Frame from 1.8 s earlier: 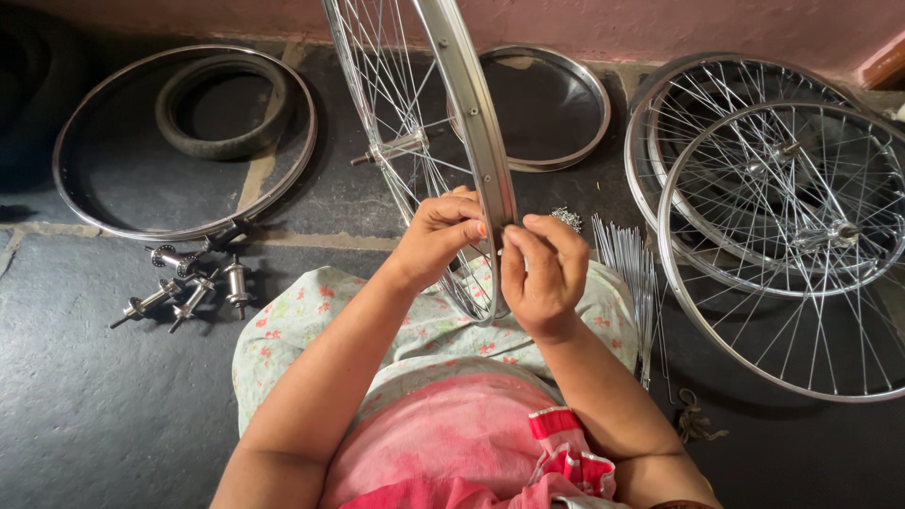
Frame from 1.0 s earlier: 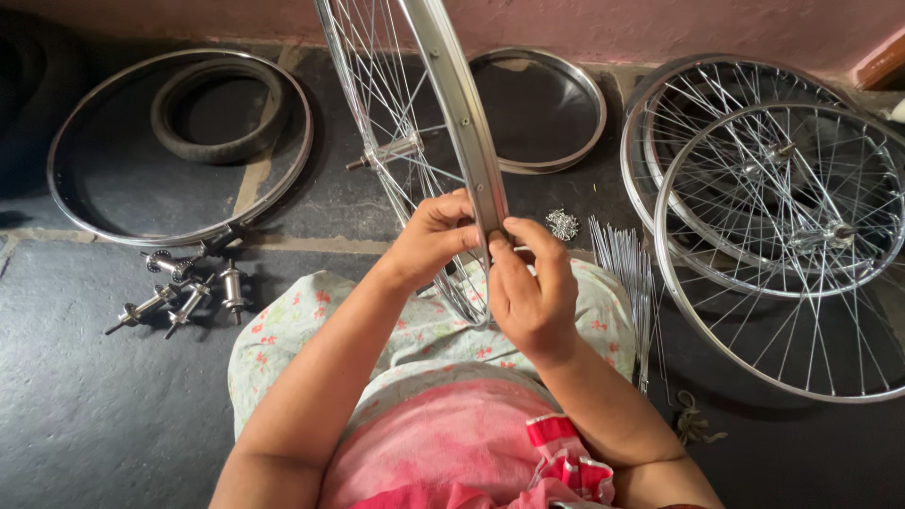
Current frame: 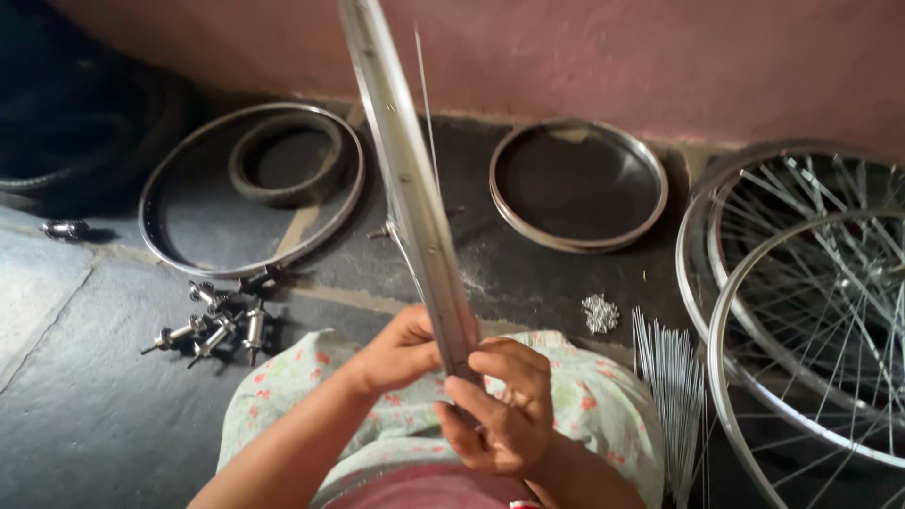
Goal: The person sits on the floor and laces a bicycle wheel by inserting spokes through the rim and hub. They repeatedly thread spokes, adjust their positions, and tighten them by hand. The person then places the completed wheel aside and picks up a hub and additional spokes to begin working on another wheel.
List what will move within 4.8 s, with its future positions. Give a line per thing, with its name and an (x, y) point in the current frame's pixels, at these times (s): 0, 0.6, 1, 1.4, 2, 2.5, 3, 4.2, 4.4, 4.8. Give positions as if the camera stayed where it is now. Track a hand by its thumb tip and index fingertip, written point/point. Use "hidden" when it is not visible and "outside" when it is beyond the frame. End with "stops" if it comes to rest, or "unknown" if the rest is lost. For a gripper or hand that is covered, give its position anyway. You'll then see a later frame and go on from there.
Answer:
silver spoked bicycle wheel: (417, 219) (393, 221) (372, 224) (315, 215) (316, 203) (338, 206) (342, 201) (382, 189) stops
left hand: (455, 356)/(466, 354) (429, 369)/(426, 367) (390, 356)/(407, 360) (321, 371)/(241, 306) (242, 348)/(192, 255) (261, 365)/(213, 266) (235, 349)/(195, 248) (314, 311)/(301, 237) (320, 308)/(303, 237) (333, 314)/(316, 251)
right hand: (440, 398)/(455, 386) (416, 427)/(416, 431) (411, 461)/(408, 488) (359, 463)/(359, 480) (412, 326)/(413, 291) (428, 315)/(435, 279) (414, 316)/(421, 282) (398, 221)/(377, 199) (390, 230)/(360, 203) (386, 216)/(378, 206)

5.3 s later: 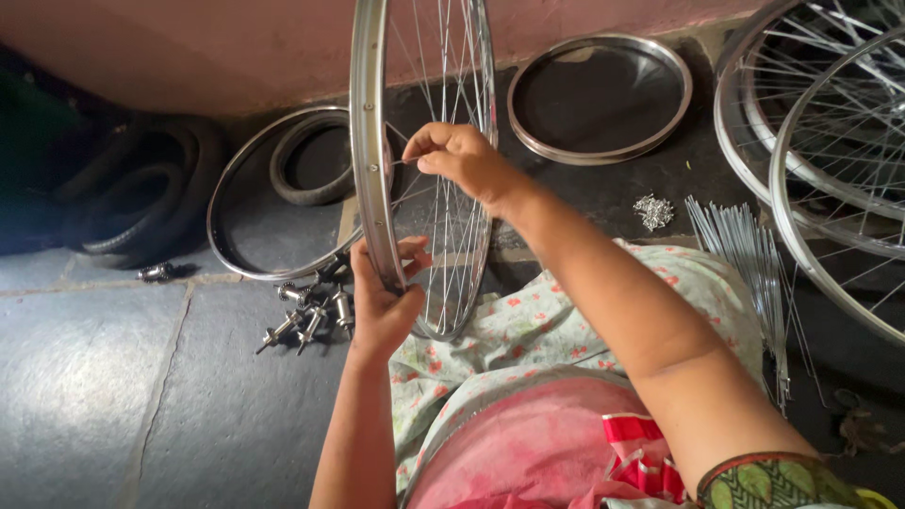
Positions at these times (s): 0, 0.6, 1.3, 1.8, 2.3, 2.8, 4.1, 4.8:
silver spoked bicycle wheel: (427, 148) (426, 147) (433, 162) (428, 169) (427, 171) (390, 158) (449, 151) (472, 163)
left hand: (413, 288)/(389, 239) (415, 289)/(390, 241) (458, 310)/(431, 285) (423, 243)/(414, 198) (420, 328)/(404, 282) (343, 319)/(319, 278) (489, 254)/(473, 221) (514, 237)/(532, 227)
right hand: (422, 164)/(406, 158) (428, 161)/(425, 162) (435, 158)/(427, 154) (467, 194)/(462, 171) (667, 211)/(663, 202) (640, 237)/(636, 227) (547, 339)/(547, 329) (548, 348)/(545, 336)

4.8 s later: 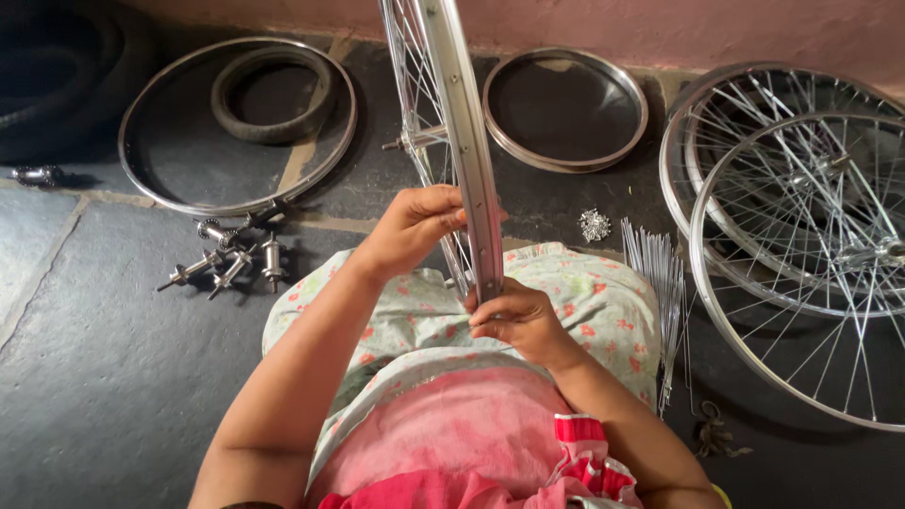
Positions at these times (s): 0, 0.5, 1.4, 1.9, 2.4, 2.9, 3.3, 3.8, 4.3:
silver spoked bicycle wheel: (441, 137) (462, 132) (457, 135) (453, 135) (447, 135) (444, 133) (452, 131) stops
small metal spoke nipple: hidden hidden (549, 228) (511, 202) hidden hidden hidden hidden hidden
left hand: (468, 219)/(486, 213) (494, 217)/(493, 214) (503, 196)/(511, 203) (500, 193)/(510, 199) (491, 201)/(503, 199) (493, 211)/(510, 211) (499, 215)/(508, 207) (498, 212)/(507, 207) (489, 214)/(504, 206)
right hand: (476, 333)/(475, 321) (487, 330)/(486, 317) (554, 233)/(562, 215) (517, 201)/(519, 193) (503, 223)/(496, 209) (510, 242)/(500, 222) (520, 242)/(514, 218) (517, 259)/(551, 242) (513, 264)/(540, 248)

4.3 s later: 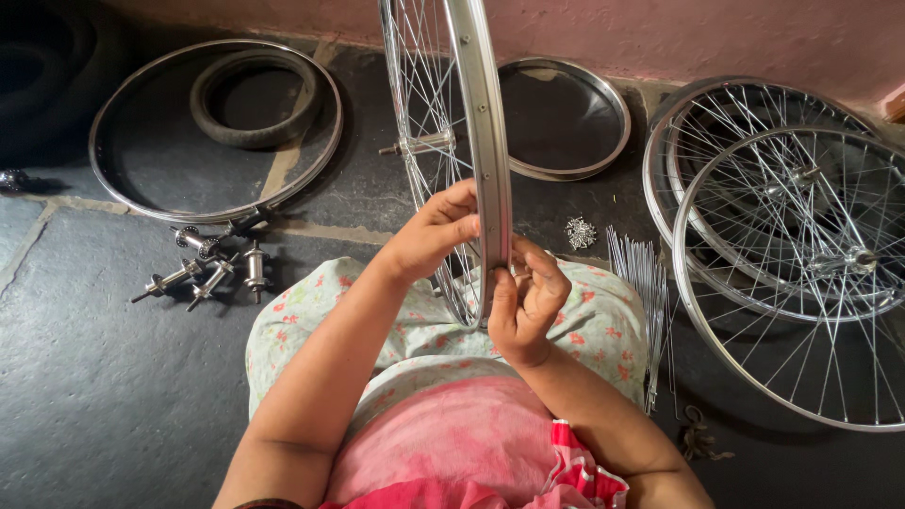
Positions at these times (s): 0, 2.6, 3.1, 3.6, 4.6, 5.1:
silver spoked bicycle wheel: (444, 141) hidden hidden (413, 104) (374, 100) (366, 72)
right hand: (503, 273)/(530, 258) (417, 203)/(393, 184) (476, 67)/(424, 38) (494, 150)/(476, 96) (374, 295)/(360, 300) (361, 284)/(359, 279)

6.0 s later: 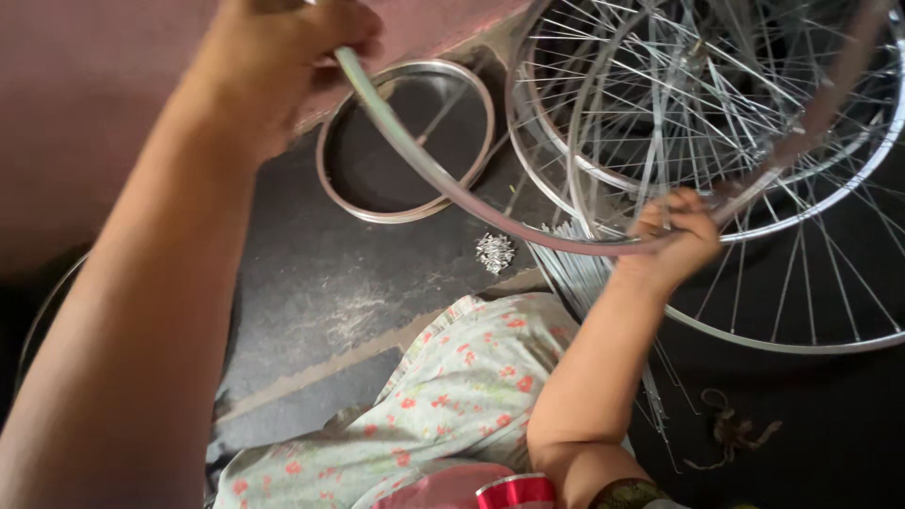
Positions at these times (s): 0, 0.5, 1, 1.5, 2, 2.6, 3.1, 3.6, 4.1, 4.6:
silver spoked bicycle wheel: (615, 35) (687, 44) (675, 48) (670, 56) (671, 48) (659, 64) (659, 73) (661, 50) (647, 59) (647, 59)
silver spoked bicycle wheel: (771, 163) (771, 163) (771, 163) (771, 163) (771, 163) (771, 163) (771, 163) (771, 163) (731, 144) (757, 124)
left hand: (359, 18)/(360, 20) (459, 55)/(450, 45) (481, 124)/(484, 120) (370, 438)/(376, 390) (345, 481)/(338, 453) (338, 498)/(331, 467) (341, 495)/(337, 467) (353, 458)/(349, 433) (361, 433)/(357, 410) (367, 425)/(363, 403)
right hand: (677, 216)/(684, 201) (748, 248)/(798, 223) (698, 211)/(762, 195) (721, 180)/(784, 180) (674, 192)/(731, 203) (617, 135)/(680, 163) (608, 153)/(680, 181) (631, 169)/(706, 185) (578, 252)/(589, 185) (623, 246)/(632, 186)

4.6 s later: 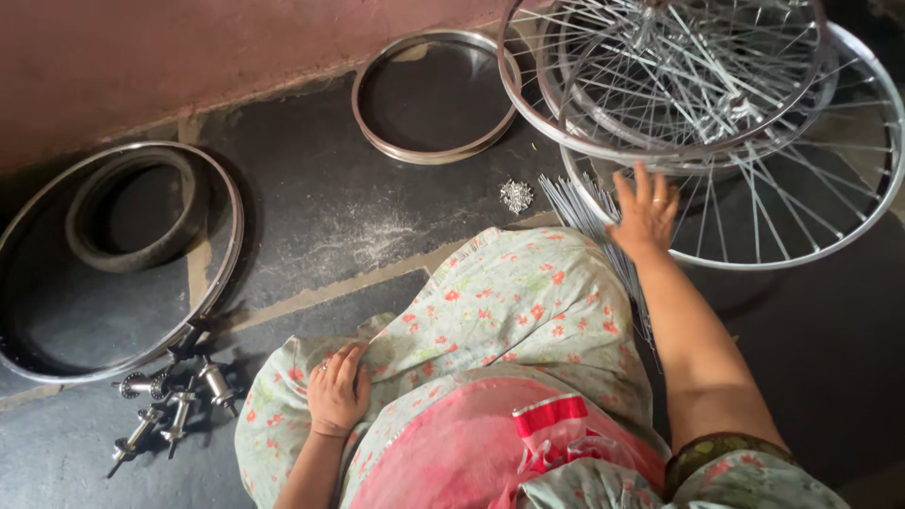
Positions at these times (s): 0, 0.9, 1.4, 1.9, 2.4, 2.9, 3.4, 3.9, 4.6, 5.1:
silver spoked bicycle wheel: (731, 120) (751, 119) (753, 125) (690, 179) stops
steel wheel hub: (216, 383) (216, 383) (216, 383) (216, 383) (216, 383) (216, 383) (222, 362) (228, 342) (353, 287) (325, 285)
left hand: (362, 366)/(362, 344) (372, 366)/(369, 343) (373, 366)/(370, 343) (376, 369)/(372, 344) (331, 340)/(315, 324) (278, 327)/(255, 331) (244, 384)/(234, 387) (262, 338)/(221, 340) (383, 292)/(355, 259) (361, 276)/(331, 266)
right hand: (605, 229)/(619, 175) (669, 256)/(678, 211) (659, 261)/(665, 220) (613, 221)/(633, 180) (592, 219)/(586, 194) (607, 219)/(604, 201) (601, 221)/(596, 201) (638, 231)/(637, 227) (634, 262)/(640, 254) (651, 260)/(655, 260)

